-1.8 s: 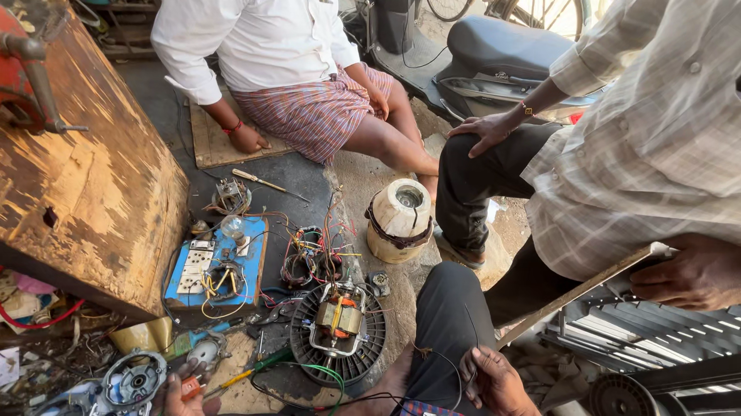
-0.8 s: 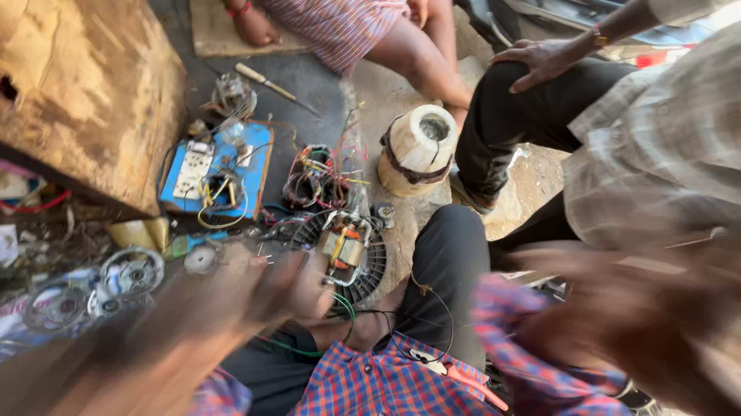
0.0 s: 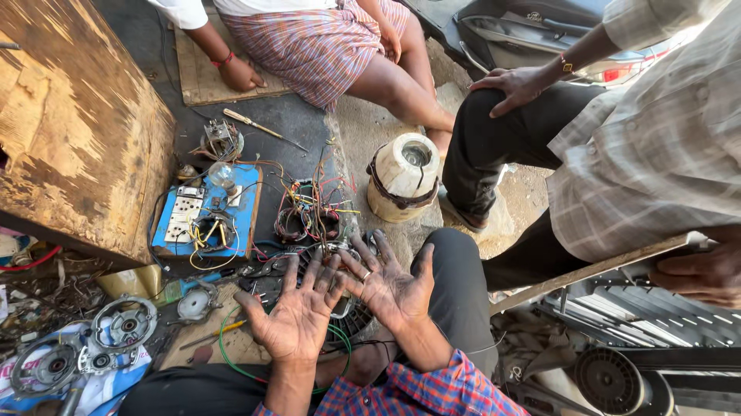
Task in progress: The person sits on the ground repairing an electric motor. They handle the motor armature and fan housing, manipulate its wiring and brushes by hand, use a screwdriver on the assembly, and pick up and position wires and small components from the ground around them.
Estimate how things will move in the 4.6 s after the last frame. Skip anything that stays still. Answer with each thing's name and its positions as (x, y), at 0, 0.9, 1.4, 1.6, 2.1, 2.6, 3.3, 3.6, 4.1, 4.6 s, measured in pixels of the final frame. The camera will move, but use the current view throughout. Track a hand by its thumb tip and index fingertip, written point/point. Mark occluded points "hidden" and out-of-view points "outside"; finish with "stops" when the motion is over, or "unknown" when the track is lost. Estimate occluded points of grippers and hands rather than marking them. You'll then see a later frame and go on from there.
thin black wire lead: hidden hidden (426, 357) (434, 330) (435, 301) (427, 261) (422, 226) (491, 279) (502, 271) (427, 280)
brown motor wire with frayed copper end: (421, 319) (421, 319) (421, 319) (423, 317) (428, 300) (427, 267) (425, 252) (424, 246) (422, 236) (424, 246)
left hand: (234, 297)/(297, 251) (227, 314)/(224, 302) (375, 356)/(370, 344) (412, 338)/(415, 316) (425, 306)/(425, 296) (426, 270)/(425, 263) (416, 239)/(416, 235) (426, 236)/(426, 235) (422, 259)/(411, 219) (205, 331)/(198, 323)
right hand: (434, 245)/(372, 231) (447, 308)/(445, 300) (450, 358)/(463, 351) (447, 342)/(456, 341) (452, 316)/(451, 301) (442, 266)/(439, 258) (440, 247)/(441, 219) (518, 318)/(524, 318) (502, 290)/(497, 290) (433, 308)/(435, 304)

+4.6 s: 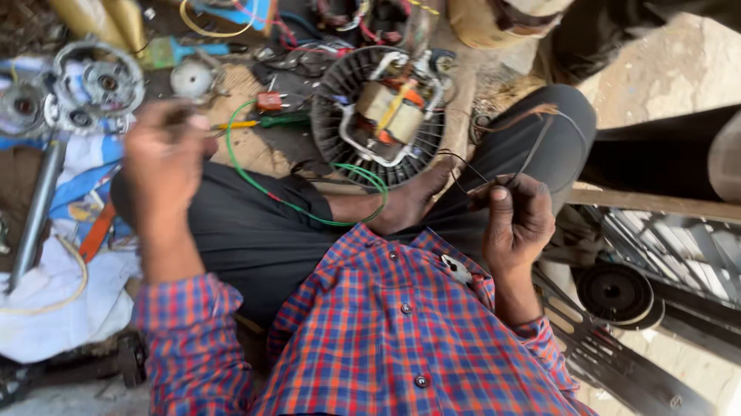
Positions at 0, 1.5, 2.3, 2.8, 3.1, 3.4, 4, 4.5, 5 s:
orange plug with green wire: (270, 102) (208, 86) (196, 46) (215, 70) outside (179, 27) (190, 22) (199, 45) (199, 45)
thin black wire lead: (527, 159) (505, 157) (482, 153) (488, 156) (460, 137) (460, 139) (460, 144) (442, 146) (443, 141)
left hand: (209, 121)/(200, 107) outside (436, 228)/(449, 163) (446, 223)/(461, 157) (412, 116)/(415, 17) (431, 209)/(444, 154) (421, 171)/(445, 138) (429, 171)/(448, 149) (174, 108)/(172, 97)
right hand: (501, 188)/(504, 183) (493, 184)/(497, 172) (484, 184)/(486, 174) (482, 189)/(485, 181) (466, 169)/(470, 160) (465, 167)/(470, 158) (462, 170)/(465, 160) (451, 172)/(454, 166) (448, 166)/(452, 160)

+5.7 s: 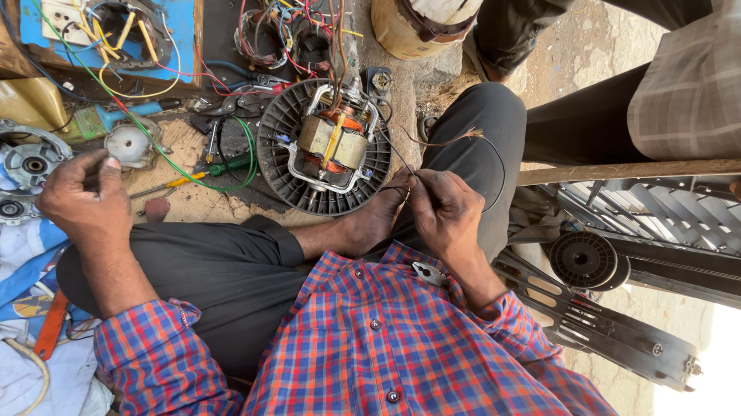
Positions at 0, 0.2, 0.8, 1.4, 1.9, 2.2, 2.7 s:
orange plug with green wire: (119, 104) (119, 104) (119, 104) (119, 104) (119, 104) (119, 104) (131, 87)
thin black wire lead: (399, 157) (399, 157) (402, 153) (407, 155) (436, 155) (439, 154) (435, 167)
left hand: (110, 176)/(107, 163) (109, 175)/(105, 164) (110, 173)/(105, 161) (104, 176)/(99, 162) (103, 156)/(88, 143) (30, 6)/outside (322, 145)/(299, 89)
right hand: (414, 179)/(415, 175) (411, 178)/(414, 174) (415, 175)/(416, 171) (420, 177)/(423, 175) (448, 184)/(449, 183) (450, 184)/(453, 181) (445, 191)/(445, 187)

